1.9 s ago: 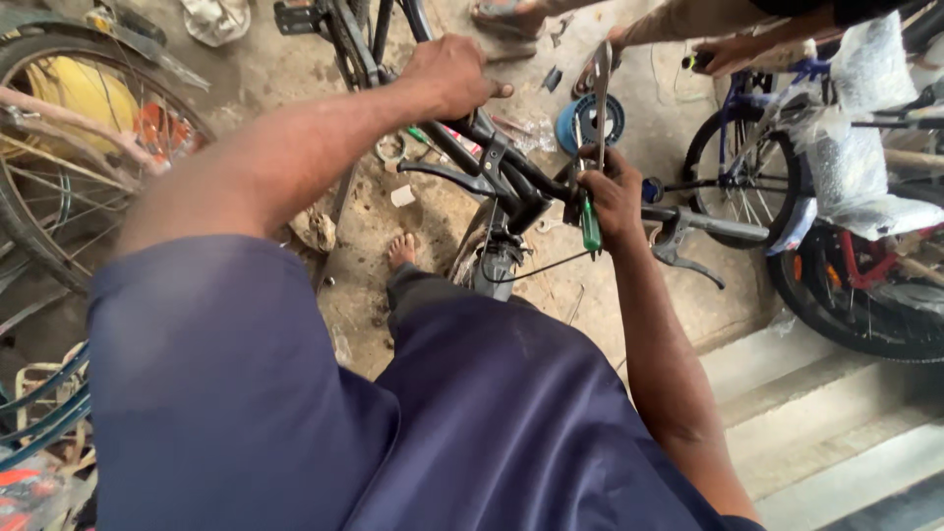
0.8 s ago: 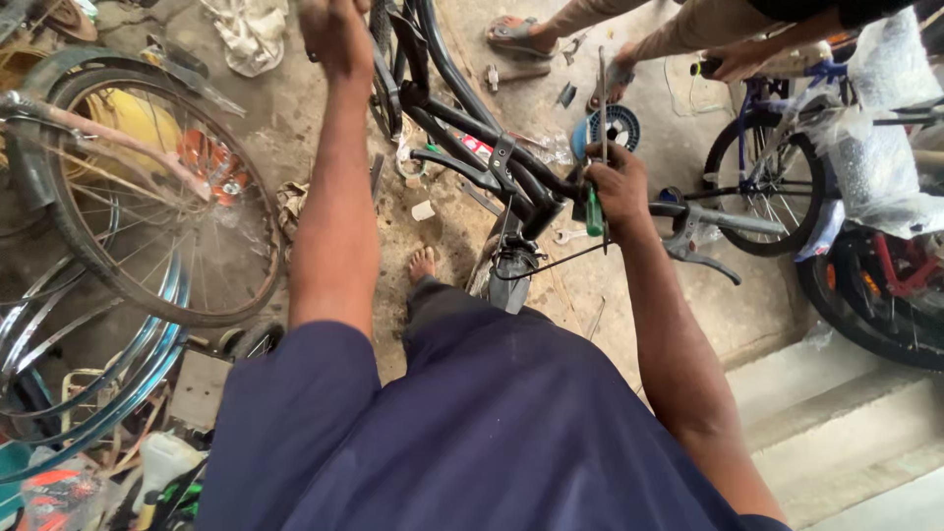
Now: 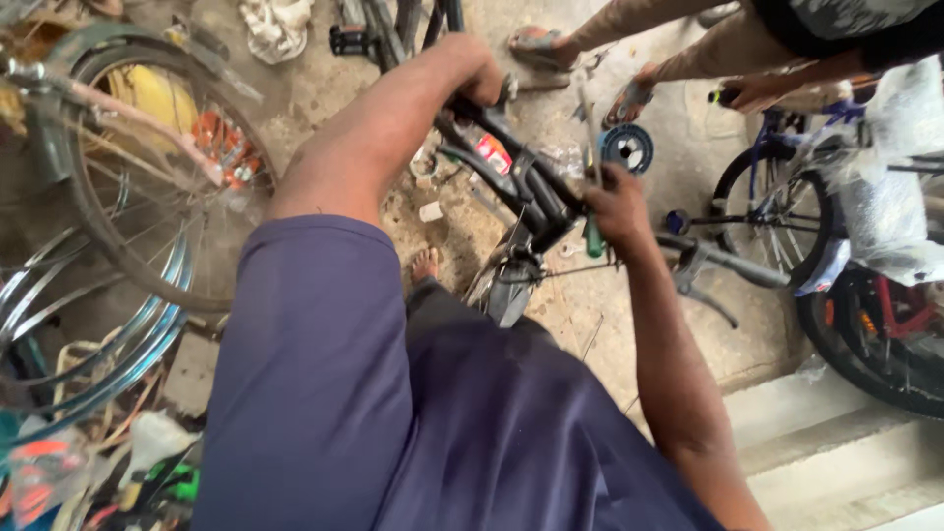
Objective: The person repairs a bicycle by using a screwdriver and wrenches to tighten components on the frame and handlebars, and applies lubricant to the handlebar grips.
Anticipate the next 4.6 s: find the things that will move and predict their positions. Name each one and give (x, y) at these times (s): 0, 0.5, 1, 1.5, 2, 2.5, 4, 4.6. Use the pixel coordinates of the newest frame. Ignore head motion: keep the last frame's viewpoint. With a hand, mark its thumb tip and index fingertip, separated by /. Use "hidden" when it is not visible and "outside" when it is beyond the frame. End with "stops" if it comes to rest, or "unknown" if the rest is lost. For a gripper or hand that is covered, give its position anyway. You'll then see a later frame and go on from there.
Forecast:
black bicycle: (538, 195) (530, 196) (528, 209) (539, 207) (543, 203) (553, 247) stops
green-handled screwdriver: (593, 221) (576, 219) (592, 235) (599, 226) (600, 221) (610, 298) (556, 194) (554, 200)
large double open-ended wrench: (594, 155) (592, 153) (598, 173) (601, 166) (604, 164) (605, 209) (673, 283) (674, 264)
black handlebar bar end: (499, 91) (482, 39) (449, 92) (494, 120) (482, 109) (483, 141) stops
left hand: (468, 104)/(459, 104) (481, 54)/(477, 46) (476, 127)/(452, 87) (478, 114)/(466, 124) (478, 133)/(462, 124) (592, 267)/(600, 249) (560, 188)/(546, 193) (562, 190)/(541, 195)
right hand: (590, 191)/(590, 174) (583, 186)/(584, 169) (591, 201)/(585, 182) (597, 195)/(588, 176) (598, 193)/(592, 174) (593, 259)/(591, 213) (653, 320)/(652, 280) (658, 296)/(658, 259)

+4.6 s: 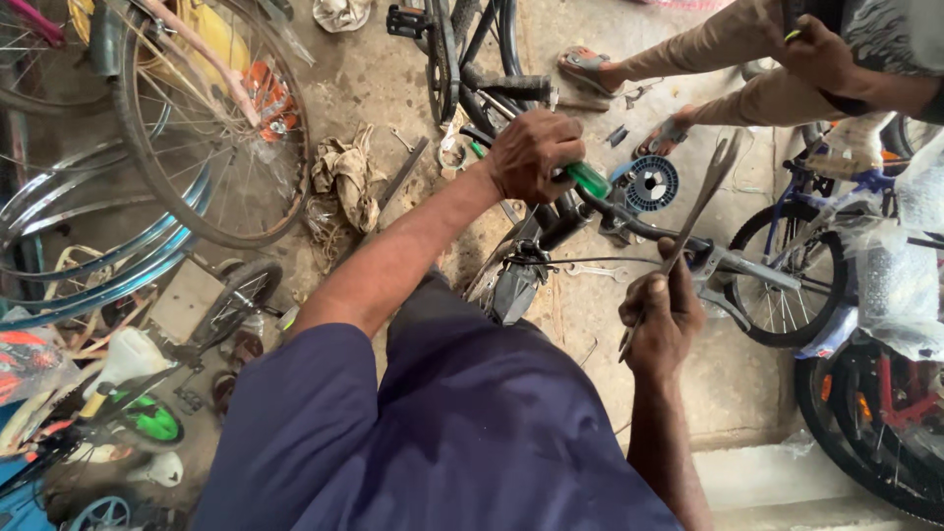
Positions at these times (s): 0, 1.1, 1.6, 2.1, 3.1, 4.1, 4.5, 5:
black bicycle: (558, 209) (558, 209) (558, 209) (558, 209) (558, 209) (537, 178) (562, 172) (550, 193)
green-handled screwdriver: (572, 171) (561, 172) (563, 162) (557, 157) (544, 142) (437, 106) (469, 15) (348, 222)
large double open-ended wrench: (679, 248) (632, 285) (612, 259) (571, 200) (593, 250) (642, 322) (636, 327) (579, 372)
black handlebar bar end: (519, 87) (519, 87) (519, 87) (519, 87) (519, 87) (498, 95) hidden hidden
left hand: (582, 162)/(561, 162) (569, 139)/(550, 157) (575, 141)/(552, 151) (567, 132)/(545, 141) (554, 126)/(537, 138) (466, 90)/(472, 73) (483, 44)/(470, 44) (363, 217)/(362, 222)
right hand: (657, 276)/(663, 243) (609, 274)/(590, 259) (626, 256)/(606, 250) (549, 223)/(552, 224) (590, 231)/(571, 242) (596, 324)/(601, 323) (592, 331)/(596, 331) (562, 350)/(572, 347)

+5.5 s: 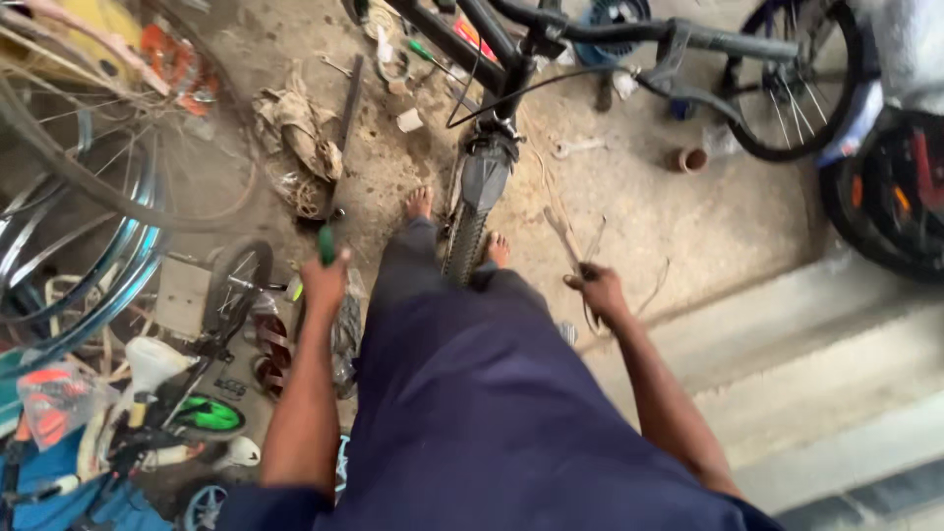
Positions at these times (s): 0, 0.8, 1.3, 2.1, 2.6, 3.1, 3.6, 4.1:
black bicycle: (509, 59) (509, 59) (509, 59) (468, 60) (476, 73) (489, 71) (491, 70) (511, 70)
green-handled screwdriver: (326, 251) (420, 303) (508, 195) outside outside outside outside outside
large double open-ended wrench: (575, 265) (432, 322) (515, 265) (636, 36) (616, 39) (625, 35) (629, 33) (632, 29)
black grip with lime rings: hidden hidden hidden (714, 92) (720, 93) (727, 90) (747, 98) (743, 99)
left hand: (350, 252)/(344, 262) (445, 295)/(440, 290) (549, 257)/(535, 254) (656, 13)/outside (654, 18)/(640, 11) (660, 15)/(648, 6) (659, 12)/(649, 4) (661, 13)/(658, 3)
right hand: (565, 274)/(574, 265) (516, 350)/(506, 332) unknown

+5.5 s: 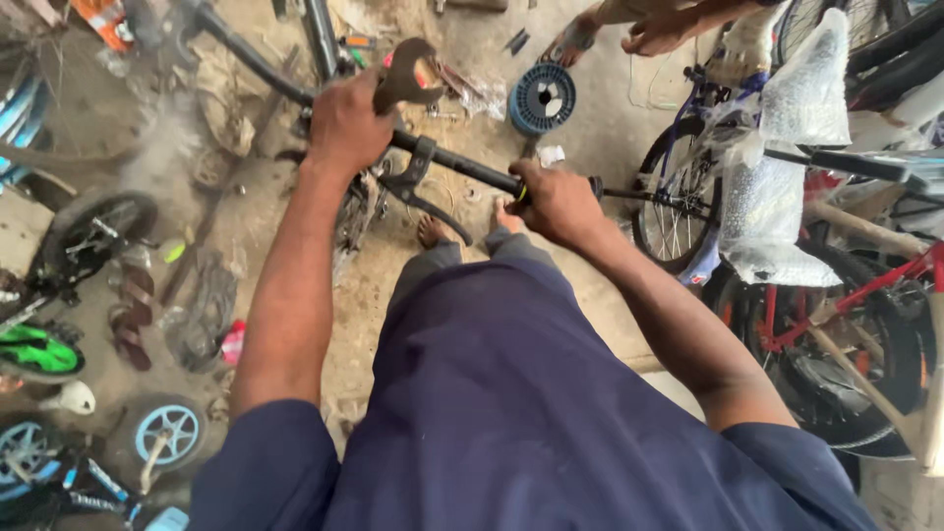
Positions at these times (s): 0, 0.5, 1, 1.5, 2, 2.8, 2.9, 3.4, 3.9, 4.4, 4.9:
green-handled screwdriver: hidden hidden hidden (336, 102) (337, 184) (288, 246) (289, 246) (299, 247) (303, 247) (305, 233) (334, 186)
large double open-ended wrench: (376, 96) (369, 95) (364, 99) (318, 113) (315, 167) (258, 245) (255, 238) (269, 232) (275, 231) (277, 216) (367, 217)
black grip with lime rings: (558, 204) (555, 212) (557, 225) (589, 175) (386, 144) (357, 236) (359, 233) (367, 234) (370, 236) (372, 222) (403, 189)
oil bottle with red cap: hidden hidden hidden hidden (462, 28) (505, 182) (467, 213) (401, 247) (401, 248) (428, 222) (361, 149)
left hand: (394, 108)/(380, 87) (387, 100)/(373, 86) (382, 100)/(368, 78) (358, 112)/(344, 101) (379, 179)/(377, 176) (332, 260)/(351, 221) (334, 261)/(347, 224) (343, 258)/(348, 225) (352, 261)/(354, 227) (350, 243)/(354, 211) (372, 189)/(394, 170)
right hand: (510, 208)/(518, 171) (514, 225)/(517, 206) (529, 223)/(534, 211) (589, 162)/(578, 147) (398, 119)/(403, 74) (499, 216)/(519, 140) (469, 252)/(488, 164) (411, 275)/(408, 196) (410, 269)/(399, 208) (436, 237)/(446, 172) (402, 169)/(389, 128)

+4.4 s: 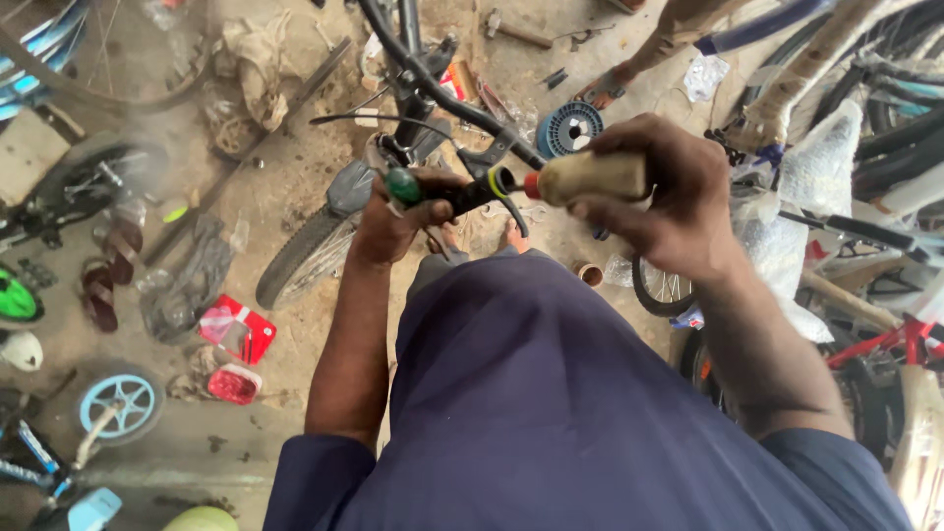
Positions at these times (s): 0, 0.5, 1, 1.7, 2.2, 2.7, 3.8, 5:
green-handled screwdriver: (407, 192) (446, 153) (436, 127) (425, 50) (419, 58) (420, 57) (417, 54) (396, 36)
large double open-ended wrench: (386, 170) (467, 188) (464, 168) (464, 69) (459, 77) (458, 78) (460, 76) (439, 58)
black grip with lime rings: (472, 193) (526, 166) (629, 132) (627, 222) (610, 233) (616, 228) (609, 226) (590, 213)
oil bottle with red cap: (590, 180) (499, 118) (489, 101) (517, 32) (518, 44) (512, 47) (517, 29) (496, 14)
left hand: (449, 208)/(455, 181) (482, 162)/(498, 151) (479, 123)/(477, 119) (498, 77)/(510, 57) (494, 88)/(502, 71) (501, 83)/(505, 69) (497, 82)/(506, 62) (478, 65)/(487, 39)
right hand: (585, 198)/(607, 142) (520, 147)/(523, 106) (626, 145)/(619, 111) (583, 220)/(598, 215) (562, 229)/(575, 229) (565, 225)/(586, 231) (559, 227)/(564, 192) (694, 193)/(644, 181)

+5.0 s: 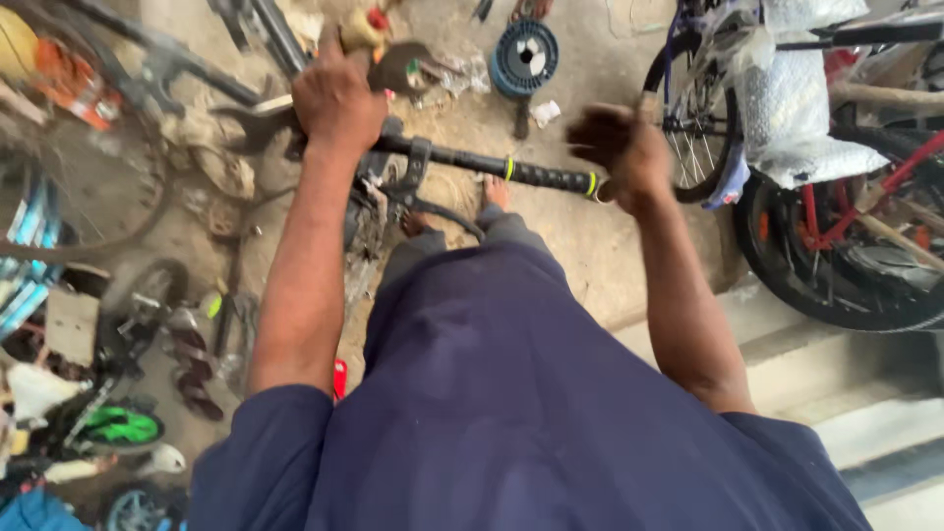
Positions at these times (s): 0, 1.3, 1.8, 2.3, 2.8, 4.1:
black bicycle: (317, 133) (292, 139) (284, 128) (208, 187) (164, 200) (326, 145)
green-handled screwdriver: (280, 103) (272, 117) (266, 104) outside (69, 263) (308, 88)
large double open-ended wrench: (332, 100) (317, 111) (314, 98) (38, 221) (213, 278) (570, 269)
black grip with lime rings: (552, 177) (534, 196) (506, 186) (514, 200) stops
oil bottle with red cap: (361, 30) (348, 39) (343, 23) outside (101, 210) (353, 90)
left hand: (373, 86)/(367, 57) (359, 89)/(354, 73) (360, 79)/(353, 52) outside/(5, 128) (75, 329)/(127, 242) (358, 99)/(354, 81)
right hand: (652, 106)/(596, 114) (514, 204)/(518, 172) (459, 178)/(457, 152) (254, 252)/(198, 177) (318, 291)/(303, 276) (599, 256)/(592, 254)

